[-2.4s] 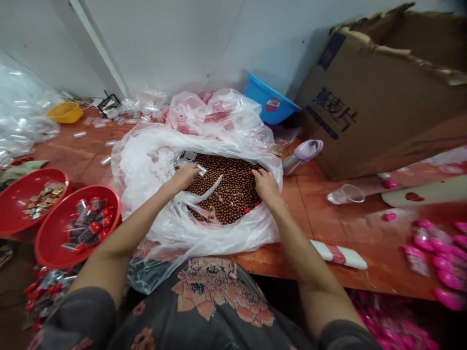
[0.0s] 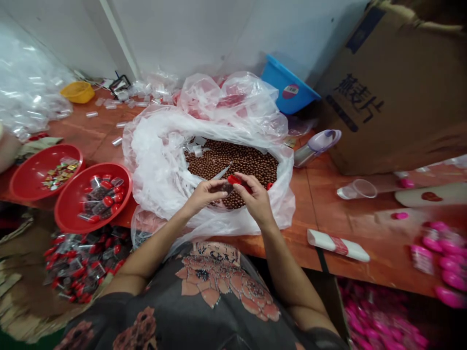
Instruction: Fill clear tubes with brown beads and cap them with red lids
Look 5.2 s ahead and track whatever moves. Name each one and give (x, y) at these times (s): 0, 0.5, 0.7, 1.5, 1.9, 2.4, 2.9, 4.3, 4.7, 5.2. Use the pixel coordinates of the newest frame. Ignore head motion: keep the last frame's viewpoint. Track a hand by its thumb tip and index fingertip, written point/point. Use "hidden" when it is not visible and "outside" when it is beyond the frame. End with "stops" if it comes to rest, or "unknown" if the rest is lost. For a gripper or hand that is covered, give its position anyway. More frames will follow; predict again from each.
clear plastic tube: (225, 187) (225, 194) (227, 196) (224, 200) (226, 200) (218, 205) (221, 207) hidden hidden hidden
red plastic lid: (233, 180) (232, 188) (236, 188) (227, 190) (230, 190) (226, 195) (222, 196) hidden hidden hidden
clear plastic tube: hidden hidden hidden hidden hidden hidden hidden hidden (206, 151) (225, 172)
left hand: (228, 195)/(231, 182) (224, 202)/(230, 190) (222, 202)/(229, 190) (222, 200)/(229, 190) (224, 196)/(230, 190) (221, 190)/(231, 185) (220, 185)/(230, 187) (176, 153)/(177, 154) (206, 152)/(202, 151) (224, 173)/(223, 170)
right hand: (236, 183)/(232, 174) (236, 190)/(231, 182) (237, 194)/(234, 181) (235, 195)/(226, 188) (220, 209)/(228, 186) (235, 195)/(234, 185) (215, 211)/(220, 187) (248, 194)/(246, 189) (249, 197)/(246, 189) (261, 190)/(258, 184)

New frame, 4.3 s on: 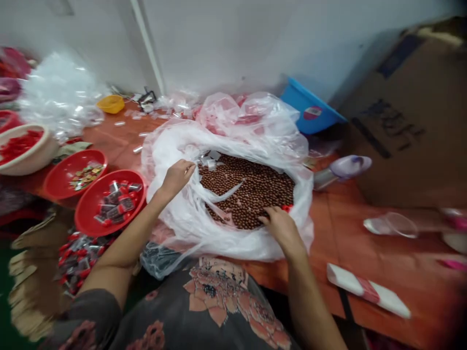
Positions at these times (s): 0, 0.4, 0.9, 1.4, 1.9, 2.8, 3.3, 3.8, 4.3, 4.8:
clear plastic tube: hidden (221, 165) (238, 189) (249, 197) (259, 188) (245, 205) (239, 219) (234, 221) (239, 224) (240, 224)
red plastic lid: hidden hidden (278, 211) (256, 223) (252, 226) (271, 213) (246, 209) (236, 213) (239, 212) (240, 214)
left hand: (192, 167)/(193, 167) (220, 166)/(216, 164) (238, 190)/(236, 187) (253, 196)/(252, 197) (263, 191)/(260, 187) (244, 211)/(244, 201) (239, 228)/(244, 216) (239, 230)/(242, 221) (243, 232)/(246, 220) (242, 231)/(245, 219)
right hand: (261, 215)/(259, 209) (262, 218)/(259, 209) (276, 214)/(273, 206) (265, 223)/(260, 215) (257, 226)/(251, 221) (266, 217)/(264, 209) (249, 220)/(248, 208) (243, 224)/(238, 213) (250, 222)/(246, 214) (248, 223)/(245, 217)

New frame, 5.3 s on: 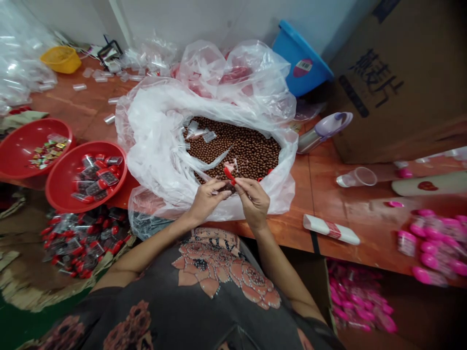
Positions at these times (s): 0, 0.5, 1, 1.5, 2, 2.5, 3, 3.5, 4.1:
clear plastic tube: (228, 187) (225, 188) (219, 196) (217, 197) (187, 181) hidden hidden hidden hidden
red plastic lid: (229, 176) (225, 176) (222, 185) (218, 185) (186, 170) hidden hidden hidden hidden
left hand: (231, 192)/(234, 182) (229, 190)/(230, 183) (219, 173)/(230, 183) (220, 174)/(223, 189) (185, 161)/(196, 160) (120, 126)/(118, 118) (209, 143)/(215, 143) unknown
right hand: (238, 187)/(234, 180) (224, 196)/(229, 178) (218, 203)/(225, 182) (214, 202)/(218, 181) (208, 205)/(213, 175) (258, 176)/(251, 170) (254, 185)/(253, 179) (253, 183)/(253, 175) (257, 189)/(253, 187)

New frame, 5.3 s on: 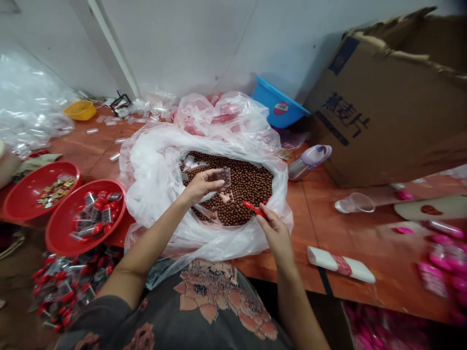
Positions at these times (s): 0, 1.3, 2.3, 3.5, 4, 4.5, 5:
clear plastic tube: (224, 178) (220, 223) (220, 225) (216, 232) (209, 231) hidden hidden
red plastic lid: (253, 208) (233, 213) (232, 219) (220, 220) (211, 220) hidden hidden
left hand: (225, 182)/(225, 172) (217, 230)/(224, 223) (219, 230)/(227, 220) (211, 209)/(224, 204) (210, 211)/(221, 205) (81, 182)/(82, 179) (192, 178)/(189, 174)
right hand: (257, 215)/(258, 203) (235, 216)/(240, 212) (232, 225)/(236, 222) (209, 238)/(217, 212) (203, 237)/(211, 216) (225, 221)/(222, 207) (259, 207)/(258, 200)

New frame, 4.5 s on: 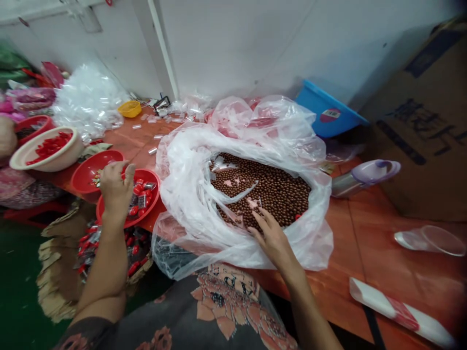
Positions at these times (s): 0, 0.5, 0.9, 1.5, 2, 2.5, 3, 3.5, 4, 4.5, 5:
clear plastic tube: hidden hidden (232, 178) (237, 176) (246, 179) (255, 178) (256, 181) (261, 217) (256, 228) (259, 232) (256, 233)
red plastic lid: hidden hidden hidden (303, 214) (303, 213) (269, 221) (286, 210) (283, 215) (276, 229) (270, 226) (264, 223)
left hand: (133, 166)/(133, 164) (221, 177)/(219, 173) (235, 181)/(233, 178) (238, 175)/(236, 169) (246, 179)/(243, 177) (256, 182)/(251, 178) (254, 189)/(254, 181) (263, 228)/(266, 215) (261, 238)/(266, 226) (262, 234)/(264, 225) (265, 224)/(265, 224)
right hand: (252, 226)/(251, 211) (292, 219)/(290, 210) (297, 222)/(291, 216) (294, 220)/(288, 221) (295, 219)/(289, 210) (280, 226)/(272, 218) (279, 218)/(282, 210) (274, 216)/(280, 208) (269, 231)/(270, 220) (247, 243)/(264, 216) (255, 240)/(263, 212)

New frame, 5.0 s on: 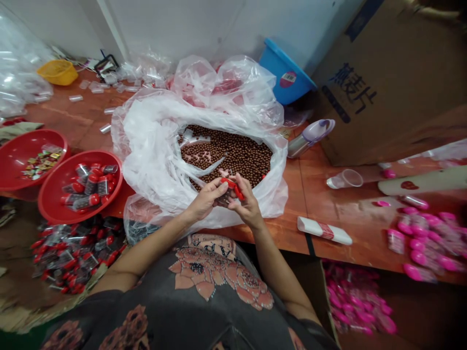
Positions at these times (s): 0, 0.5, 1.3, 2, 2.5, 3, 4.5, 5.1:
clear plastic tube: (226, 195) (219, 195) (199, 197) (185, 194) hidden hidden hidden hidden
red plastic lid: (232, 186) (224, 185) (201, 187) (186, 183) hidden hidden hidden hidden
clear plastic tube: hidden hidden hidden hidden hidden hidden (217, 153) (225, 148)
red plastic lid: hidden hidden hidden hidden hidden (265, 175) (247, 172) (247, 172)
left hand: (232, 185)/(234, 186) (221, 174)/(229, 188) (198, 174)/(207, 189) (176, 173)/(187, 177) (114, 127)/(121, 125) (196, 140)/(194, 132) (217, 155)/(218, 154) (228, 152)/(228, 148)
right hand: (226, 202)/(232, 176) (215, 207)/(224, 179) (197, 208)/(199, 181) (196, 209)/(197, 179) (236, 182)/(230, 171) (263, 176)/(266, 171) (250, 192)/(244, 188) (250, 189)/(244, 184)

